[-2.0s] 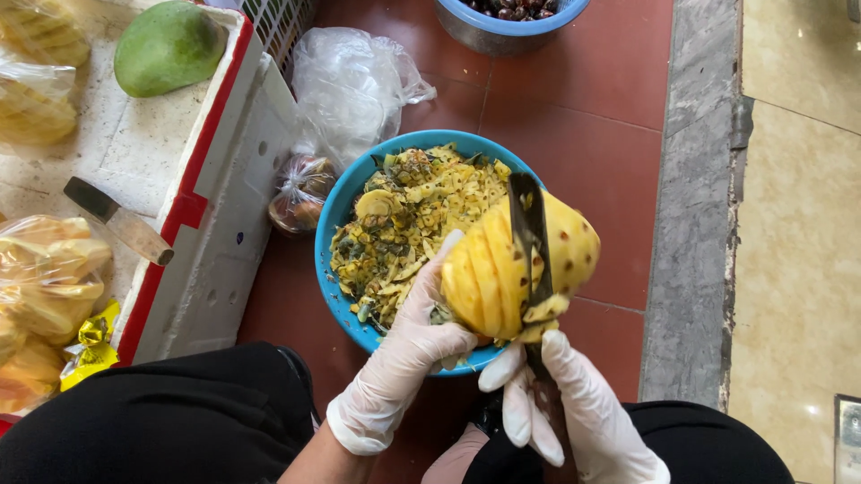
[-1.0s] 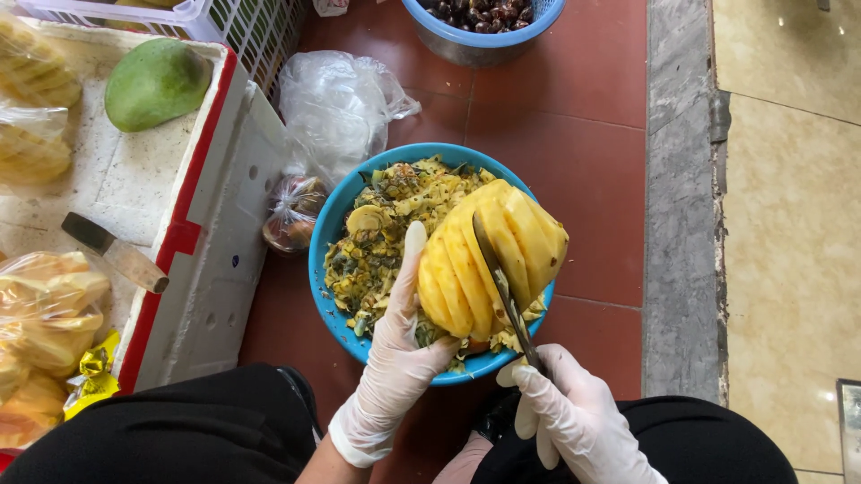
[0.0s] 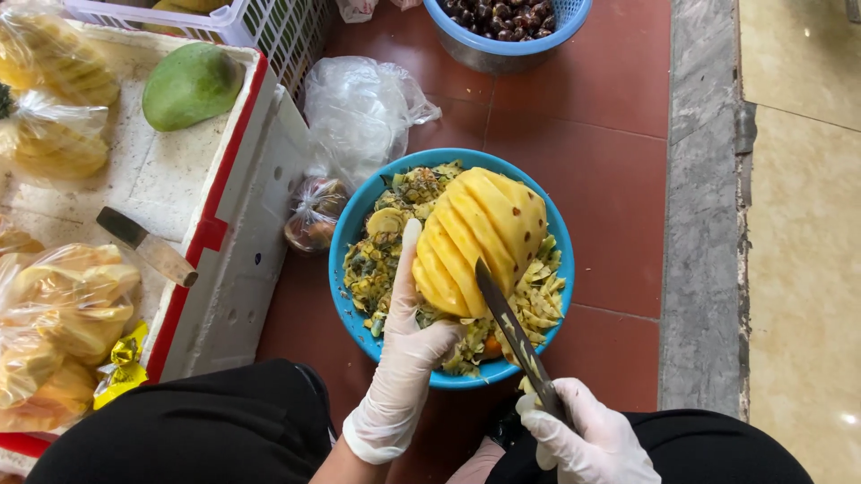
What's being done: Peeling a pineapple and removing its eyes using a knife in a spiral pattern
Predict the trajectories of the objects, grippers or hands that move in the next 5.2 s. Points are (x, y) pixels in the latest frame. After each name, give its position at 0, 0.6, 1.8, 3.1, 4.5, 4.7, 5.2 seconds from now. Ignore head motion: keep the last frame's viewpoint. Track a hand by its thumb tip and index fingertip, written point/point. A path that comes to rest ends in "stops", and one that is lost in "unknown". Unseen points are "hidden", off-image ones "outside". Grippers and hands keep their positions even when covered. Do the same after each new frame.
peeled pineapple: (479, 242) (463, 239) (464, 245) (484, 251) (507, 270) (494, 261) (489, 251)
long dark-bladed knife with wooden handle: (531, 366) (597, 348) (494, 365) (499, 338) (524, 325) (581, 341) (523, 362)
left hand: (470, 327)/(415, 226) (456, 320)/(393, 226) (434, 307)/(448, 303) (453, 325)/(456, 287) (469, 333)/(476, 298) (463, 332)/(467, 279) (448, 318)/(463, 298)
right hand: (527, 410)/(528, 414) (596, 363)/(539, 385) (489, 396)/(489, 377) (495, 368)/(486, 371) (539, 343)/(481, 391) (589, 365)/(523, 385) (521, 393)/(525, 409)

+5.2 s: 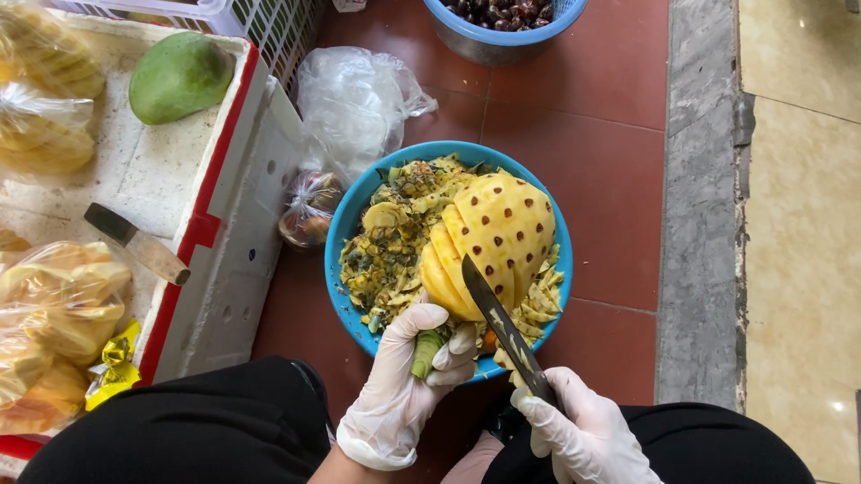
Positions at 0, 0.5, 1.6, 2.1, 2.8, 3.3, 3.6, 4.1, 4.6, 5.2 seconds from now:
peeled pineapple: (487, 247) (494, 250) (508, 260) (492, 253) (504, 262) (509, 266) (515, 271) (515, 275) (472, 249) (494, 263)
long dark-bladed knife with wooden handle: (522, 359) (522, 355) (527, 328) (553, 350) (541, 346) (537, 340) (543, 330) (548, 316) (527, 338) (529, 341)
left hand: (446, 316)/(461, 295) (451, 320)/(468, 296) (470, 348)/(458, 247) (449, 320)/(469, 290) (450, 322)/(478, 309) (458, 327)/(475, 304) (463, 336)/(480, 285) (472, 347)/(466, 254) (431, 316)/(455, 292) (445, 330)/(469, 300)
right hand: (520, 390)/(524, 406) (522, 390)/(524, 397) (521, 356)/(496, 372) (578, 386)/(529, 387) (561, 384)/(522, 378) (560, 366)/(499, 392) (561, 355)/(500, 387) (570, 332)/(505, 357) (527, 372)/(523, 388) (517, 368)/(525, 384)

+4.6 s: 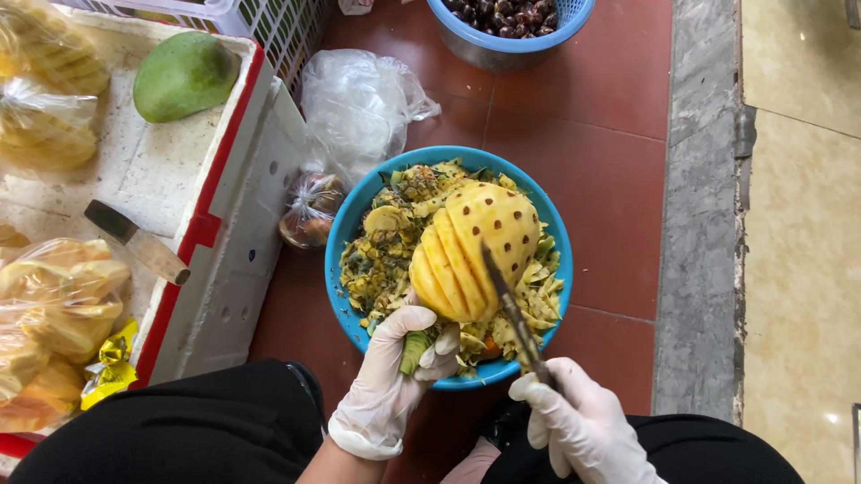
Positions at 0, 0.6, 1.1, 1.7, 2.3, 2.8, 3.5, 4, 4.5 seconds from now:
peeled pineapple: (475, 253) (496, 267) (496, 266) (508, 274) (485, 253) (499, 266) (504, 274) (514, 282) (516, 277)
long dark-bladed knife with wooden handle: (527, 343) (529, 346) (527, 343) (536, 329) (582, 338) (549, 344) (544, 341) (550, 329) (557, 332)
left hand: (433, 319)/(457, 295) (447, 333)/(471, 304) (447, 339)/(464, 287) (465, 353)/(459, 260) (447, 337)/(445, 254) (439, 330)/(470, 313) (447, 335)/(472, 313) (456, 343)/(479, 296) (461, 345)/(479, 280)
right hand: (527, 377)/(522, 393) (518, 373)/(525, 388) (515, 373)/(516, 385) (528, 352)/(503, 364) (594, 385)/(519, 402) (570, 373)/(513, 392) (565, 369)/(507, 393) (570, 347)/(500, 399) (570, 357)/(505, 371)

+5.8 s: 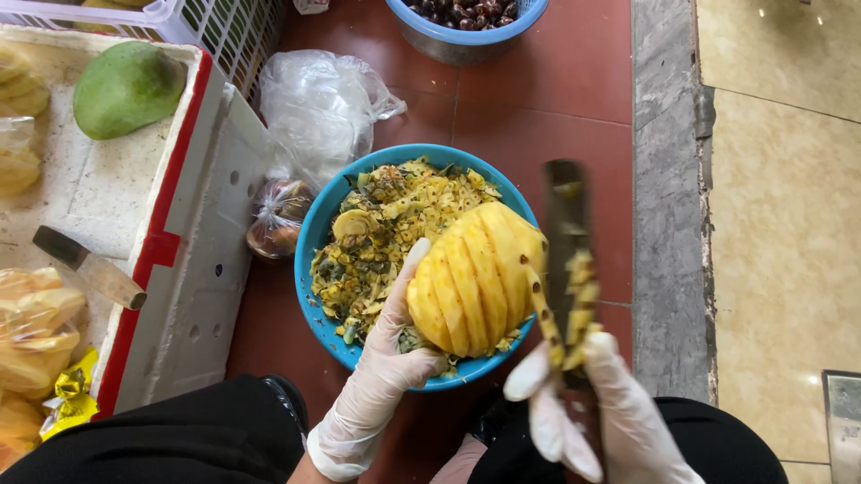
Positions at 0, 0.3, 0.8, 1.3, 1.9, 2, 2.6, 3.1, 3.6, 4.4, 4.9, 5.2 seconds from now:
peeled pineapple: (476, 280) (461, 268) (456, 264) (449, 264) (420, 250) (423, 255) (450, 230) (453, 224) (456, 227) (458, 223) (474, 269) (511, 309)
long dark-bladed knife with wooden handle: (573, 323) (528, 342) (518, 344) (547, 312) (509, 311) (511, 312) (527, 290) (536, 279) (609, 324) (592, 330) (631, 315) (584, 292)
left hand: (440, 369)/(420, 246) (442, 355)/(400, 240) (446, 343)/(385, 237) (446, 337)/(375, 240) (391, 335)/(382, 257) (394, 337)/(382, 256) (423, 320)/(407, 237) (425, 314)/(412, 235) (427, 320)/(411, 234) (430, 318)/(418, 233) (428, 359)/(447, 284) (443, 391)/(474, 333)
right hand: (620, 339)/(528, 390) (534, 380)/(504, 390) (519, 385)/(499, 398) (552, 344)/(500, 365) (517, 286)/(475, 298) (518, 283)/(471, 306) (533, 303)/(540, 269) (547, 298)/(543, 267) (623, 364)/(613, 317) (590, 326)/(590, 339) (627, 334)/(626, 314) (572, 279)/(562, 319)

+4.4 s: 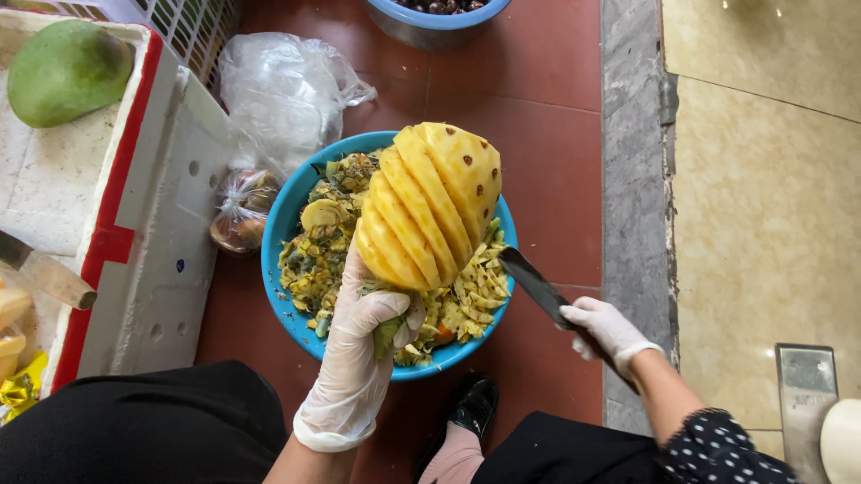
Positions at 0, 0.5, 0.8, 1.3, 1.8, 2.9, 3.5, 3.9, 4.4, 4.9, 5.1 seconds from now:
peeled pineapple: (428, 207) (445, 253) (482, 291) (480, 284) (428, 268) (406, 267) (377, 256) (402, 271) (411, 276) (422, 282) (421, 280)
long dark-bladed knife with wooden handle: (565, 313) (600, 296) (554, 274) (543, 235) (564, 306) (465, 338) (487, 341) (479, 348) (472, 343) (475, 336) (475, 336)
left hand: (401, 303)/(389, 218) (400, 343)/(418, 270) (416, 375)/(446, 317) (469, 388)/(380, 224) (425, 373)/(365, 241) (393, 363)/(335, 237) (371, 359)/(315, 234) (370, 386)/(353, 240) (378, 381)/(358, 242) (387, 378)/(364, 244) (393, 374)/(359, 242)
right hand: (563, 310)/(564, 322) (596, 314)/(595, 295) (543, 262)/(534, 302) (535, 258)/(496, 266) (589, 347)/(514, 286) (469, 369)/(472, 370) (502, 371)/(437, 396) (505, 358)/(435, 421) (498, 354)/(433, 418) (497, 342)/(432, 406) (499, 342)/(432, 405)

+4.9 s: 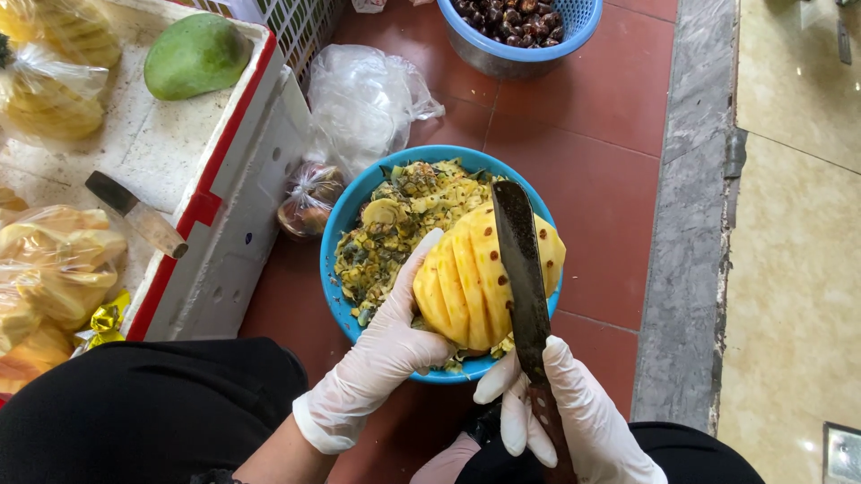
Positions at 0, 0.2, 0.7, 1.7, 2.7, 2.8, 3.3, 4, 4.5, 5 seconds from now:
peeled pineapple: (487, 276) (487, 274) (481, 270) (470, 247) (467, 238) (480, 247) (479, 248) (479, 250) stops
long dark-bladed knife with wooden handle: (533, 332) (533, 331) (558, 326) (503, 316) (537, 269) (538, 276) (549, 325) (542, 313) (562, 308) (566, 314)
left hand: (443, 357)/(437, 234) (449, 354)/(434, 231) (447, 343)/(425, 222) (448, 310)/(393, 227) (402, 293)/(416, 233) (421, 292)/(424, 230) (456, 302)/(420, 214) (456, 303)/(416, 217) (431, 314)/(428, 230) (434, 307)/(413, 237)
right hand: (556, 339)/(480, 391) (558, 339)/(481, 390) (580, 344)/(500, 379) (493, 341)/(490, 348) (552, 255)/(481, 307) (553, 270)/(483, 313) (576, 329)/(488, 380) (569, 319)/(481, 366) (586, 300)/(496, 359) (595, 322)/(496, 378)

